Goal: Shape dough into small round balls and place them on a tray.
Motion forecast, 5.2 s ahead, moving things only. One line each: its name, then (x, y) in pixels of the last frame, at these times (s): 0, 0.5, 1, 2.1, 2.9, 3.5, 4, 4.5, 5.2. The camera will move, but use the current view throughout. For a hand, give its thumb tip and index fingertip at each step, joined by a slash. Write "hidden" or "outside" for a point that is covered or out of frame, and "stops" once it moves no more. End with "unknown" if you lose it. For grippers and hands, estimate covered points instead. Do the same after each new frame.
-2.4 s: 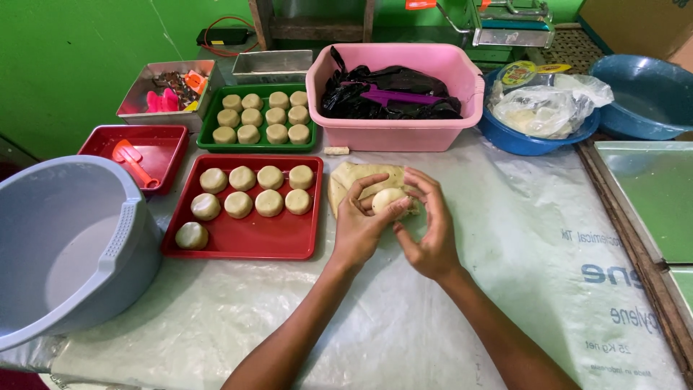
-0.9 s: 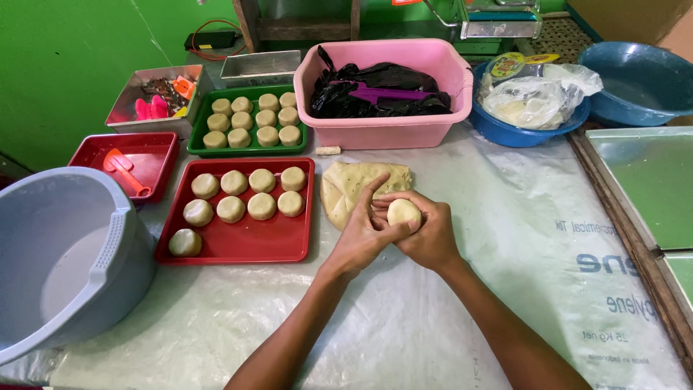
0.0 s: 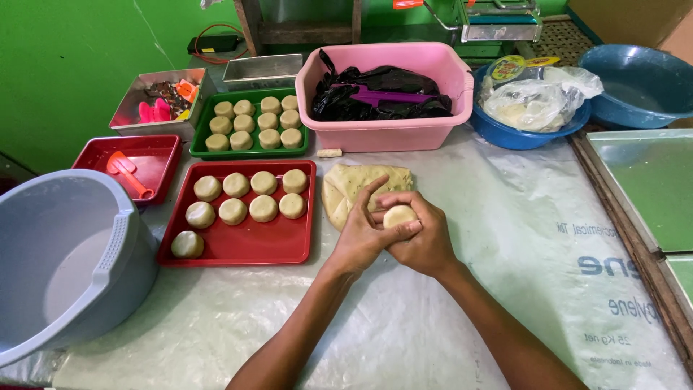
small round dough ball: (400, 220) (398, 220) (402, 220) (398, 221) (397, 219) (379, 217) (378, 217) stops
left hand: (415, 228)/(384, 177) (406, 211)/(387, 186) (417, 231)/(390, 186) (401, 212)/(380, 187) (412, 232)/(387, 184) (381, 190)/(380, 188) (401, 240)/(390, 196) (405, 221)/(392, 223) (407, 224)/(393, 217)
right hand: (373, 222)/(380, 207) (383, 215)/(381, 207) (381, 219)/(380, 209) (377, 231)/(375, 211) (373, 227)/(377, 210) (370, 232)/(376, 204) (376, 217)/(367, 208) (373, 221)/(362, 209) (371, 221)/(368, 200)

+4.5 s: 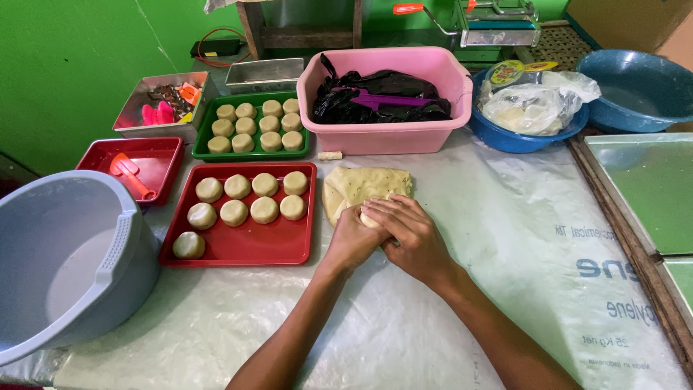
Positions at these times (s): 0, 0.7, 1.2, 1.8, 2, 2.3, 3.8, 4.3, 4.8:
small round dough ball: (372, 217) (374, 218) (371, 215) (396, 223) (400, 223) (397, 223) (379, 213) (385, 217) (393, 216)
left hand: (405, 222)/(392, 224) (407, 225)/(393, 219) (370, 189)/(371, 181) (405, 226)/(375, 182) (416, 237)/(383, 177) (408, 234)/(380, 176) (372, 193)/(382, 200) (396, 218)/(374, 178) (393, 209)/(374, 179)
right hand: (373, 222)/(363, 210) (371, 222)/(369, 201) (364, 233)/(370, 198) (368, 227)/(373, 209) (372, 226)/(382, 215) (372, 229)/(373, 207) (377, 221)/(373, 206) (374, 236)/(371, 194) (376, 229)/(379, 195)

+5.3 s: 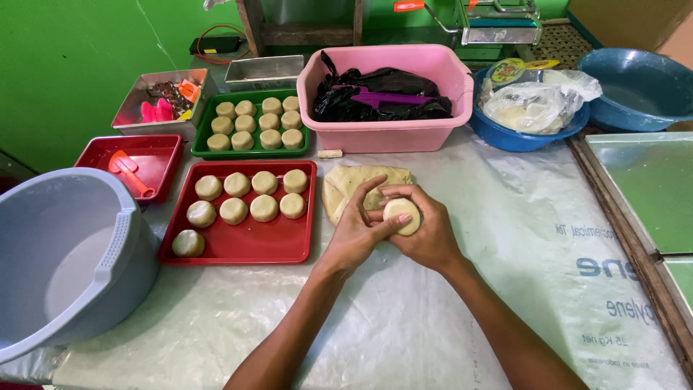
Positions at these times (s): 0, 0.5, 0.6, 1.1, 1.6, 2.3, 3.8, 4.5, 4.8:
left hand: (403, 218)/(381, 177) (395, 209)/(380, 184) (394, 207)/(379, 182) (418, 233)/(391, 182) (413, 232)/(387, 180) (412, 228)/(386, 177) (398, 208)/(384, 188) (410, 224)/(391, 187) (407, 222)/(388, 188)
right hand: (379, 225)/(380, 196) (374, 229)/(376, 209) (372, 234)/(372, 202) (374, 230)/(382, 215) (374, 232)/(378, 211) (373, 227)/(372, 205) (378, 225)/(376, 206) (379, 225)/(380, 211) (378, 228)/(380, 214)

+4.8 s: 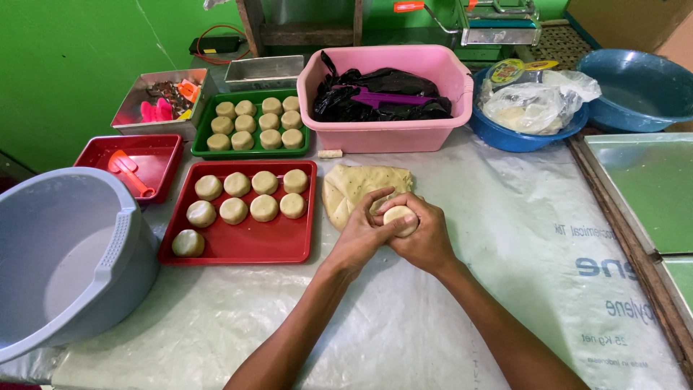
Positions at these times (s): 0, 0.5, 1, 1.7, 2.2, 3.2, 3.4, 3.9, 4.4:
small round dough ball: (400, 220) (381, 212) (383, 207) (396, 213) (393, 217) (387, 216) (395, 214) (402, 222) (401, 221)
left hand: (407, 221)/(388, 188) (388, 204)/(360, 184) (399, 208)/(361, 185) (404, 216)/(376, 182) (403, 220)/(372, 183) (394, 210)/(368, 180) (405, 219)/(376, 182) (399, 213)/(379, 182) (403, 219)/(380, 186)
right hand: (379, 228)/(380, 214) (371, 227)/(375, 196) (380, 216)/(382, 187) (381, 219)/(384, 192) (378, 226)/(376, 201) (372, 227)/(370, 200) (380, 218)/(381, 199) (373, 228)/(377, 216) (379, 230)/(375, 205)

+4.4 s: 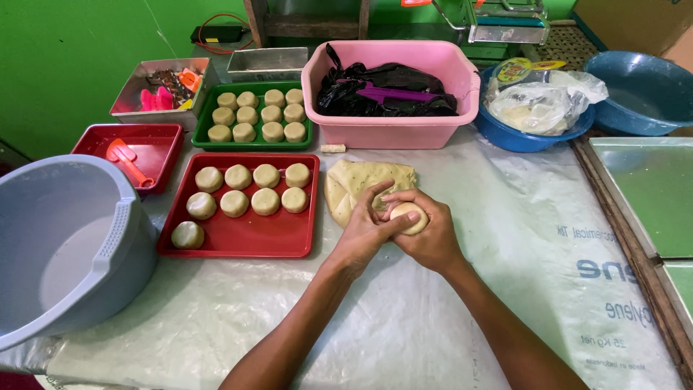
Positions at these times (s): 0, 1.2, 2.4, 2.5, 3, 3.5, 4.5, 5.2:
small round dough ball: (408, 218) (397, 206) (236, 229) (230, 231) stops
left hand: (411, 216)/(388, 182) (411, 212)/(376, 179) (437, 259)/(430, 234) (435, 257)/(429, 234) (432, 260)/(428, 234) (422, 232)/(420, 221) (393, 214)/(396, 183) (391, 231)/(396, 192)
right hand: (387, 227)/(384, 201) (397, 217)/(389, 194) (217, 246)/(211, 222) (212, 246)/(206, 223) (221, 245)/(214, 223) (410, 168)/(409, 156) (411, 219)/(397, 185) (405, 201)/(400, 182)

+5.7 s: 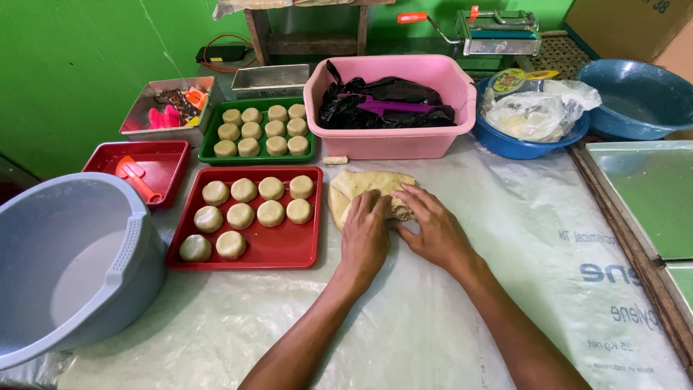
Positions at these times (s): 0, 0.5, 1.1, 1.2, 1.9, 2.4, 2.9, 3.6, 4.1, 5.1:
rough chunk of dough: hidden hidden (414, 199) (416, 199) (414, 202) (412, 203) (418, 204) (390, 209) (375, 221) (341, 207)
left hand: (380, 221)/(389, 202) (385, 223)/(390, 200) (378, 217)/(393, 199) (379, 219)/(393, 200) (379, 219)/(388, 203) (383, 232)/(383, 195) (387, 232)/(383, 192) (360, 186)/(367, 186) (385, 197)/(392, 193) (356, 180)/(362, 208)
right hand: (400, 227)/(393, 192) (403, 213)/(396, 189) (415, 202)/(411, 187) (417, 204)/(412, 186) (399, 198)/(420, 184) (394, 206)/(409, 193) (408, 206)/(415, 199) (407, 214)/(390, 190) (375, 237)/(372, 209) (409, 201)/(402, 191)

